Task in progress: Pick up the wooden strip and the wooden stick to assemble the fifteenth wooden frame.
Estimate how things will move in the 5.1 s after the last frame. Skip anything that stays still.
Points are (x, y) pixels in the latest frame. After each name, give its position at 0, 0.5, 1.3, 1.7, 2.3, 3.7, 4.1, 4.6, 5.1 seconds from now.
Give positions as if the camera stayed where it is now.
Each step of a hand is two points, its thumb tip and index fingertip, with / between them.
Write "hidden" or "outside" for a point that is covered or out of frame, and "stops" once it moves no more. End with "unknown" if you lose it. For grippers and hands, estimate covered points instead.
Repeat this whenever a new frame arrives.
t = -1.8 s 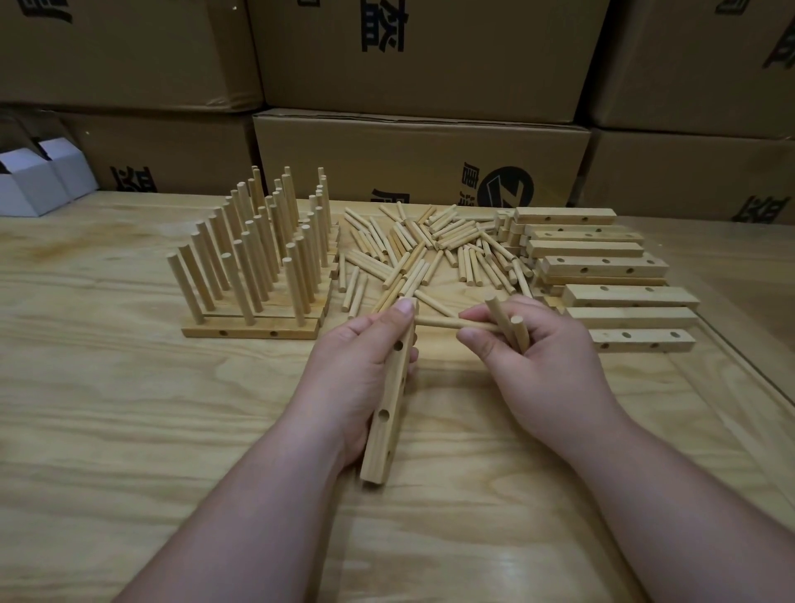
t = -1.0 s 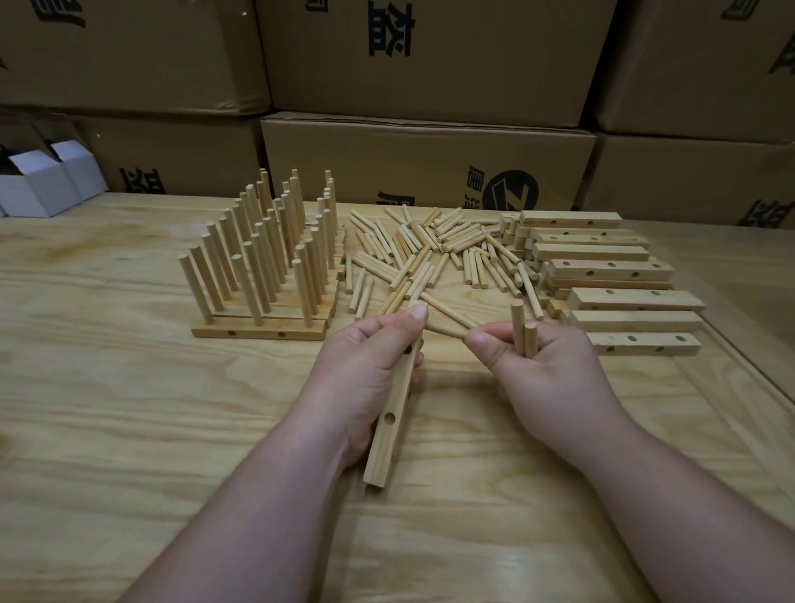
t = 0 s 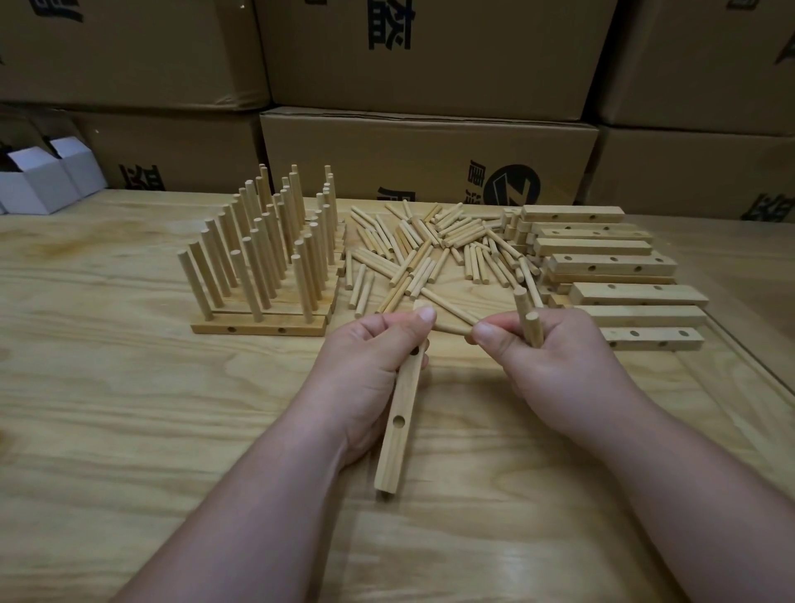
wooden strip with holes: (404, 400) (400, 391) (399, 313) (413, 321) (412, 322) (419, 325) (421, 322) (393, 287) (394, 287)
round wooden stick: (463, 332) (461, 325) (462, 238) (484, 252) (494, 277) (505, 289) (504, 286) (452, 217) (452, 219)
round wooden stick: (523, 311) (529, 303) (501, 307) (453, 335) (455, 333) (447, 340) (446, 336) (444, 275) (447, 276)
round wooden stick: (534, 329) (535, 327) (515, 337) (505, 343) (515, 339) (505, 343) (508, 337) (478, 337) (449, 336)
left hand: (438, 311)/(431, 322) (433, 300)/(432, 327) (388, 298)/(424, 310) (404, 304)/(429, 317) (425, 302)/(429, 305) (435, 313)/(446, 315) (432, 304)/(437, 307) (376, 287)/(419, 305) (375, 286)/(418, 304)
right hand: (473, 325)/(469, 337) (473, 319)/(469, 329) (487, 316)/(487, 336) (452, 340)/(452, 335) (456, 339)/(456, 331) (442, 334)/(439, 336) (444, 331)/(439, 344) (509, 319)/(499, 338) (444, 344)/(437, 347)

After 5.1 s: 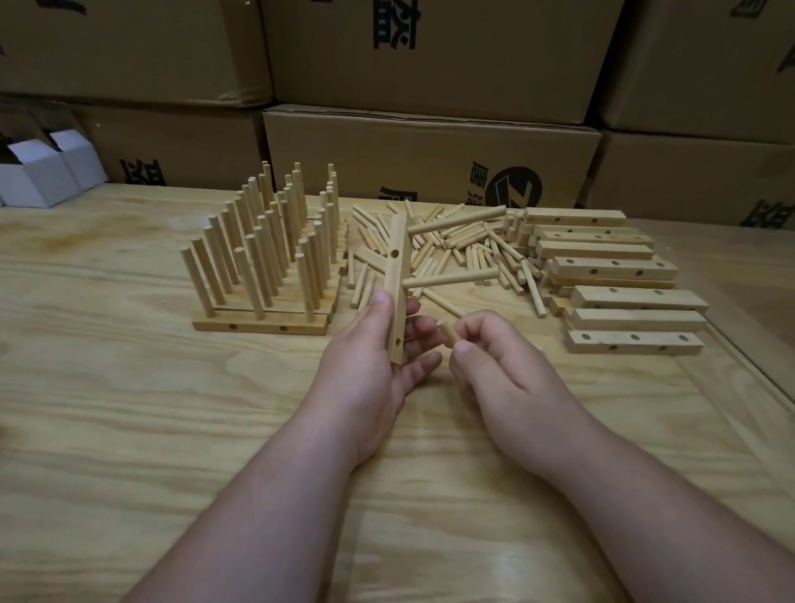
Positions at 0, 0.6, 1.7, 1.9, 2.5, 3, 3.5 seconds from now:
wooden strip with holes: (397, 287) (413, 286) (398, 282) (406, 280) (420, 281) (402, 283) (405, 292)
round wooden stick: (457, 220) (488, 237) (465, 226) (476, 223) (490, 240) (463, 232) (409, 199)
round wooden stick: (451, 277) (472, 298) (460, 284) (467, 286) (477, 301) (460, 287) (453, 252)
round wooden stick: (452, 337) (436, 361) (450, 357) (450, 359) (458, 362) (459, 349) (496, 302)
left hand: (379, 286)/(421, 305) (399, 291)/(431, 313) (387, 286)/(421, 301) (394, 287)/(429, 302) (403, 293)/(436, 300) (393, 290)/(423, 300) (424, 316)/(430, 292)
right hand: (448, 345)/(440, 348) (423, 367)/(415, 353) (432, 362)/(430, 357) (439, 360)/(420, 353) (438, 360)/(432, 354) (452, 350)/(447, 342) (486, 307)/(493, 299)

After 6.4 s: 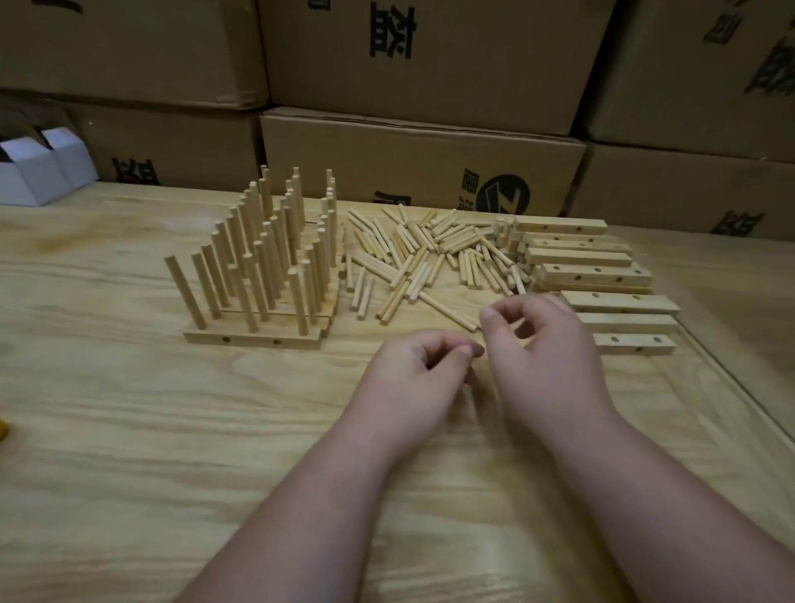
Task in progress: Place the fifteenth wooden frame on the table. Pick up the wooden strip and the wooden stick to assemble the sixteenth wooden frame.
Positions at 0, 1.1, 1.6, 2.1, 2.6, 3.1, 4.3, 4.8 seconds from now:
wooden strip with holes: (617, 343) (569, 350) (496, 365) (479, 377) (461, 383) (447, 385) (414, 364) (420, 363)
round wooden stick: hidden (486, 335) (486, 335) (500, 347) (501, 318) (505, 329) (435, 274) (439, 275)
round wooden stick: (448, 312) (448, 312) (448, 312) (448, 312) (448, 312) (448, 312) (448, 312) (461, 330)
left hand: (463, 347)/(481, 355) (454, 340)/(473, 341) (448, 322)/(463, 329) (441, 311)/(466, 320) (434, 310)/(468, 318) (444, 310)/(465, 321) (388, 295)/(423, 304) (390, 295)/(417, 302)
right hand: (485, 308)/(483, 316) (543, 352)/(525, 349) (528, 320)/(512, 316) (496, 356)/(513, 360) (513, 330)/(510, 326) (513, 335)/(507, 326) (457, 358)/(445, 347) (459, 359)/(456, 357)

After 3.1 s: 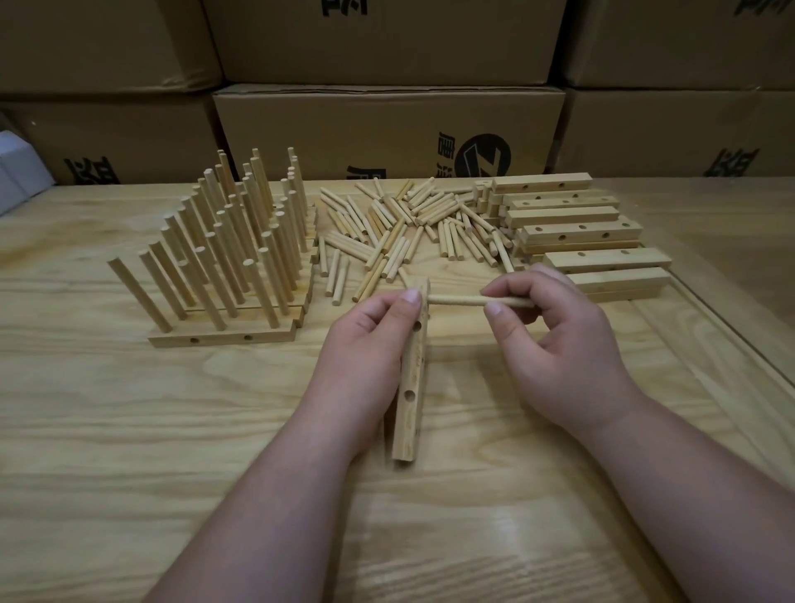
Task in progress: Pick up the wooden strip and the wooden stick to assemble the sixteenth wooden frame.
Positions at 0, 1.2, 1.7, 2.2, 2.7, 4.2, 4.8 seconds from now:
wooden strip with holes: (412, 370) (381, 350) (387, 347) (373, 349) (363, 347) (367, 349) (379, 353)
round wooden stick: (479, 301) (403, 249) (407, 250) (416, 264) (402, 261) (409, 265) (435, 275)
round wooden stick: (424, 291) (424, 291) (437, 306) (430, 297) (417, 323) (418, 322) (431, 319)
left hand: (414, 288)/(437, 296) (355, 277)/(395, 283) (358, 277)/(388, 280) (352, 274)/(381, 285) (338, 272)/(370, 283) (345, 274)/(378, 289) (361, 273)/(390, 283)
right hand: (490, 306)/(482, 297) (434, 337)/(424, 325) (438, 337)/(436, 335) (471, 306)/(467, 312) (461, 318)/(453, 318) (468, 299)/(458, 290) (479, 288)/(471, 279)

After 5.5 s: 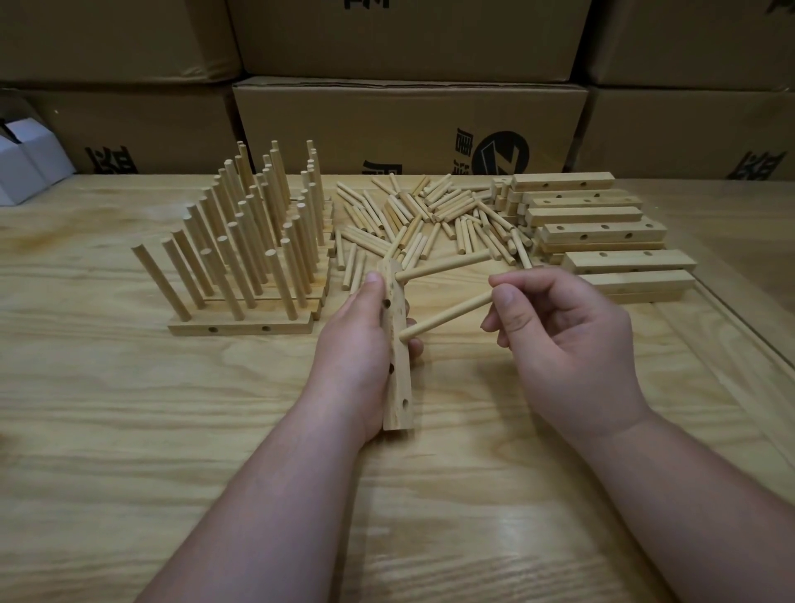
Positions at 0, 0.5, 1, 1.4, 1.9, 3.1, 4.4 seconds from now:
wooden strip with holes: (396, 346) (391, 342) (390, 346) (385, 341) (385, 339) (378, 332) (394, 311)
round wooden stick: (443, 266) (435, 264) (386, 238) (388, 245) (391, 246) (410, 247) (413, 227)
round wooden stick: (447, 316) (439, 323) (410, 302) (405, 296) (407, 297) (429, 304) (447, 278)
round wooden stick: hidden hidden hidden hidden hidden (456, 387) (480, 327)
left hand: (374, 269)/(408, 286) (366, 269)/(401, 284) (359, 273)/(404, 275) (354, 276)/(400, 276) (354, 275)/(398, 273) (341, 261)/(378, 275) (365, 264)/(380, 258)
right hand: (496, 291)/(489, 283) (479, 303)/(483, 315) (511, 286)/(479, 294) (405, 299)/(395, 268) (439, 287)/(439, 300) (440, 396)/(441, 392) (463, 313)/(469, 291)

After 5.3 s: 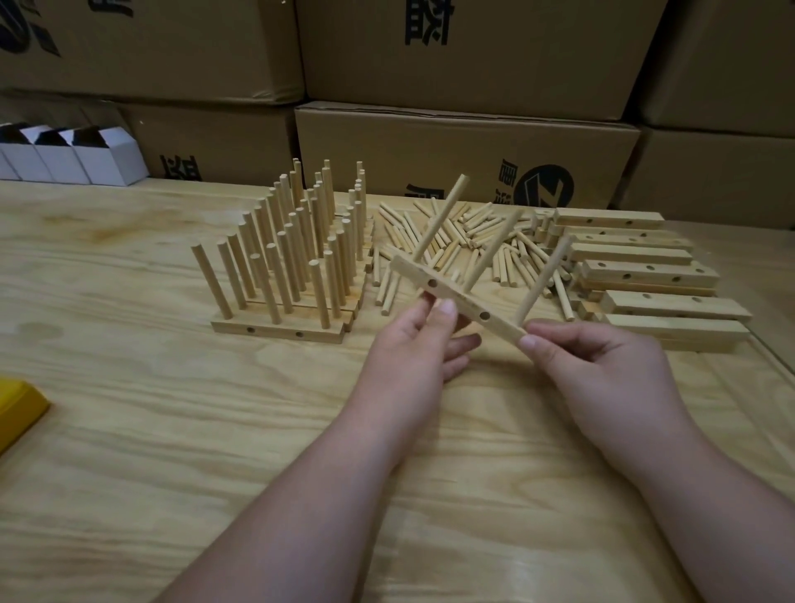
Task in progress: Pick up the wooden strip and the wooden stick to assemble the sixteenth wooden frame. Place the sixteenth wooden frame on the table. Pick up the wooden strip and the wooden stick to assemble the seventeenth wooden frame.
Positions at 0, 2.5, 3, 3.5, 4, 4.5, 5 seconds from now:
wooden strip with holes: (460, 300) hidden (271, 341) stops
round wooden stick: (441, 218) hidden (208, 296) stops
round wooden stick: (491, 250) hidden (262, 300) stops
round wooden stick: (543, 281) hidden (316, 303) stops
wooden strip with holes: (677, 327) (677, 327) (677, 327) (677, 327) (668, 329) (596, 338) (570, 362)

